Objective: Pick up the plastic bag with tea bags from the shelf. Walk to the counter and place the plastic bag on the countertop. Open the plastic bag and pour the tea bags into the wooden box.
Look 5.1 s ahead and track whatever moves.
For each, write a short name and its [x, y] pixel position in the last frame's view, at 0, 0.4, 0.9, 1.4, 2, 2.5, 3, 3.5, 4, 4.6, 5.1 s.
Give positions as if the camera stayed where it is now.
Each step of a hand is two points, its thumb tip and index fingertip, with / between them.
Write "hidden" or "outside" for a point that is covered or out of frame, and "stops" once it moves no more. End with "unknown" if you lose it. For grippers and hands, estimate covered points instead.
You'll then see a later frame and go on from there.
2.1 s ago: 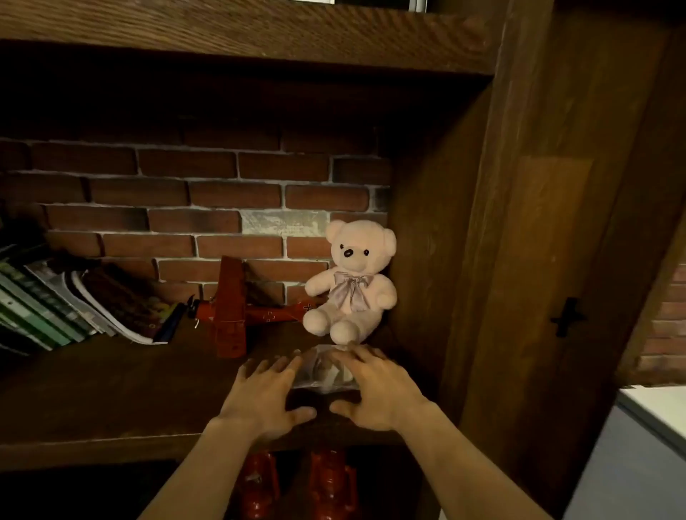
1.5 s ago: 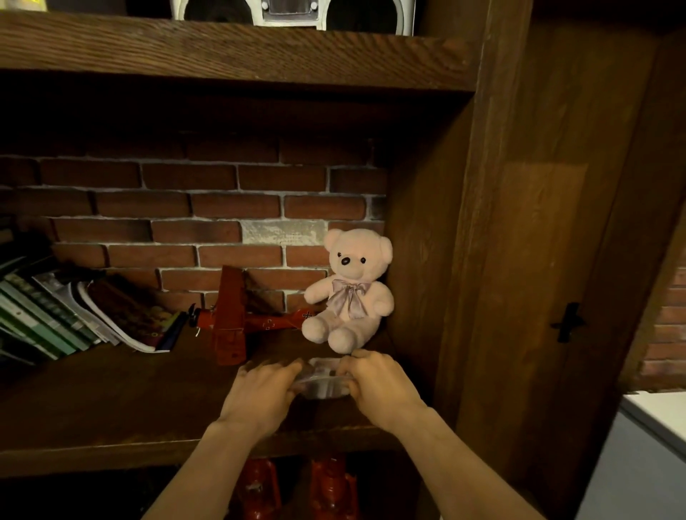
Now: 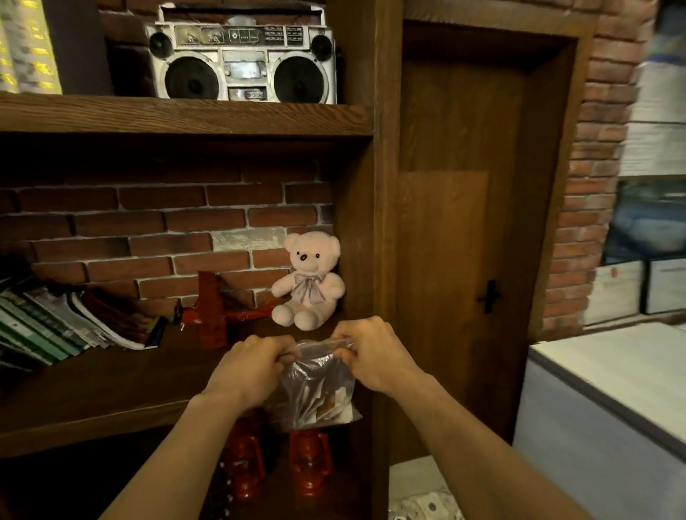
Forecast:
clear plastic zip bag: [318, 384] [423, 431] outside hidden hidden hidden hidden hidden hidden hidden hidden
left hand: [280, 362]/[298, 359] [388, 390]/[401, 392] outside unknown
right hand: [340, 349]/[334, 347] [461, 397]/[448, 396] outside unknown

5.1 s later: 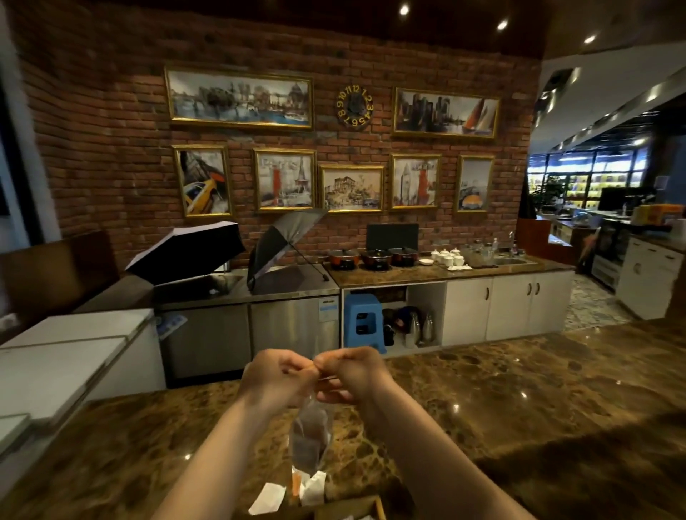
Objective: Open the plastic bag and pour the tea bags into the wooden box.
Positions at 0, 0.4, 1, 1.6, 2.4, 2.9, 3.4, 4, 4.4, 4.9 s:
clear plastic zip bag: [311, 429] [289, 426] [275, 445] [301, 396] [304, 446] [285, 516] [289, 510] [340, 470] [362, 492] [359, 440]
left hand: [316, 373]/[318, 376] [300, 385]/[301, 381] [230, 393]/[226, 397] [248, 356]/[262, 359] [244, 395]/[246, 392] [295, 467]/[294, 452] [296, 443]/[287, 450] [327, 423]/[326, 427] [341, 439]/[342, 426] [346, 467]/[331, 416]
right hand: [320, 361]/[313, 367] [298, 370]/[295, 378] [315, 393]/[309, 407] [335, 429]/[319, 442] [344, 453]/[340, 437] [304, 468]/[307, 457] [306, 445]/[305, 438] [349, 417]/[343, 412] [363, 432]/[354, 422] [376, 391]/[372, 389]

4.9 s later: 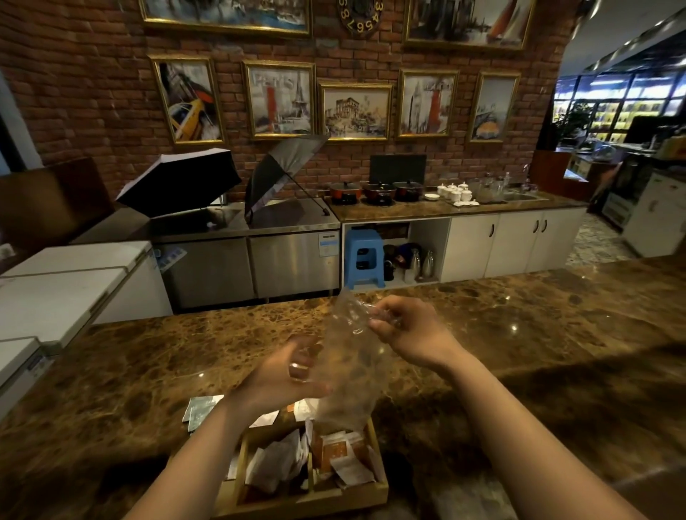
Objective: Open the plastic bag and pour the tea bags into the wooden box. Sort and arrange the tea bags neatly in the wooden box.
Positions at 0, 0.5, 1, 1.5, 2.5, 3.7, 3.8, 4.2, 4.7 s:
clear plastic zip bag: [350, 365] [382, 347] [450, 351] [461, 393] [473, 402] stops
orange tea bag packet: hidden hidden hidden hidden hidden hidden [273, 432] [284, 459] [296, 460]
left hand: [336, 389]/[322, 342] [343, 349]/[326, 319] [429, 353]/[410, 330] [467, 411]/[459, 383] [336, 398]/[337, 368] [269, 430]/[274, 409] [272, 431]/[273, 407] [275, 451]/[281, 429] [297, 469]/[303, 441]
right hand: [369, 318]/[366, 316] [422, 317]/[436, 287] [490, 331]/[507, 318] [499, 403]/[492, 372] [374, 422]/[370, 399] [323, 479]/[321, 446] [327, 472]/[323, 447] [334, 452]/[329, 447] [315, 446]/[303, 408]

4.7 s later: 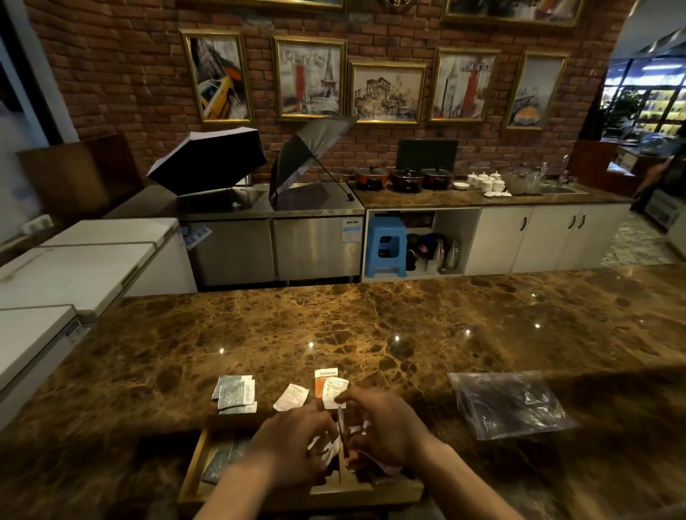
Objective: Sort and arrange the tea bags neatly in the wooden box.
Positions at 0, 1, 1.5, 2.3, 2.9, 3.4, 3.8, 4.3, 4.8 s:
white tea bag packet: [290, 398] [290, 398] [296, 396] [293, 378] [285, 374] [301, 430] hidden hidden hidden
white and orange tea bag packets: [331, 387] [331, 387] [331, 387] [322, 378] [315, 386] [340, 379] [360, 431] [358, 449] [359, 452]
orange tea bag packet: [325, 448] [305, 449] [295, 449] [295, 449] [295, 449] hidden hidden hidden [323, 436]
left hand: [329, 460]/[335, 431] [327, 441]/[335, 439] [294, 383]/[292, 381] [291, 381]/[290, 369] [288, 372]/[283, 364] [305, 428]/[308, 421] [324, 458]/[325, 445] [316, 448]/[314, 443] [339, 422]/[332, 418]
right hand: [348, 437]/[336, 397] [351, 433]/[347, 432] [339, 380]/[334, 370] [326, 364]/[326, 359] [317, 373]/[312, 356] [335, 380]/[329, 368] [361, 427]/[353, 390] [367, 447]/[369, 434] [377, 447]/[374, 442]

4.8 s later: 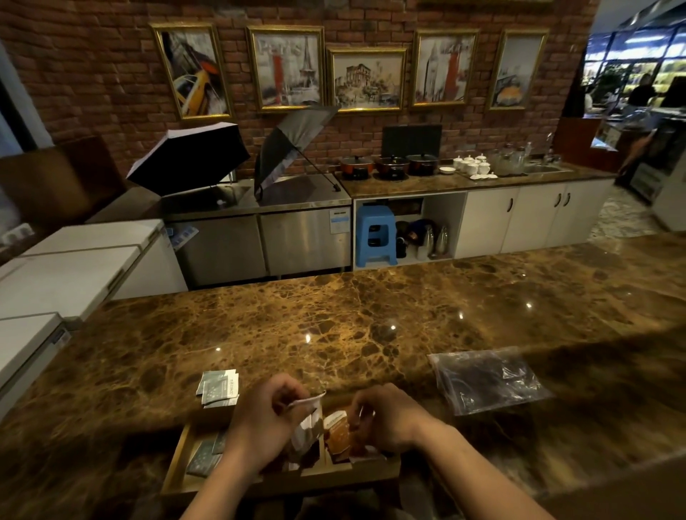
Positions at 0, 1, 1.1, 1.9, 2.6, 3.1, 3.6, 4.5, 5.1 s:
stack of green tea bag packets: [219, 386] [219, 386] [219, 386] [219, 386] [219, 386] [220, 385] [228, 386] [203, 366] [172, 378]
orange tea bag packet: [304, 422] [307, 429] [307, 430] [282, 437] [286, 453] [282, 447] stops
left hand: [315, 407]/[307, 404] [316, 411]/[331, 402] [301, 415]/[318, 401] [272, 418]/[276, 399] [275, 432]/[285, 419] [212, 374]/[215, 367] [222, 385]/[226, 357] [194, 365]/[197, 359] [165, 377]/[164, 372]
right hand: [355, 429]/[352, 424] [366, 407]/[363, 406] [358, 405]/[357, 401] [325, 396]/[324, 393] [293, 437]/[290, 424] [278, 394]/[272, 388] [269, 386]/[264, 383] [230, 381]/[233, 369] [229, 393]/[223, 386]

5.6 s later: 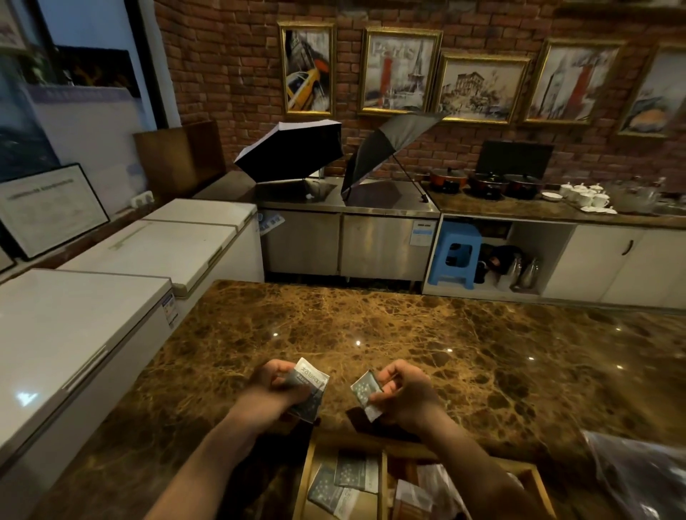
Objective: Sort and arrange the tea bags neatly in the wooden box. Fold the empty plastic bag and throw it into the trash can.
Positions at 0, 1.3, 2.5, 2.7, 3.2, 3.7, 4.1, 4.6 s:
clear plastic zip bag: [645, 477] [645, 477] [645, 477] [645, 477] [645, 477] [648, 493] [636, 498] [659, 433]
stack of green tea bag packets: [305, 390] [344, 496] hidden hidden hidden hidden hidden hidden
single green tea bag packet: [368, 395] [347, 504] hidden hidden hidden hidden hidden hidden
left hand: [308, 393]/[300, 375] [327, 429]/[326, 402] [535, 426]/[492, 338] [645, 454]/[581, 350] outside outside/[644, 439] [658, 515]/[637, 463] [681, 450]/[669, 411]
right hand: [374, 404]/[381, 387] [369, 437]/[371, 418] [598, 439]/[611, 374] outside outside outside outside outside

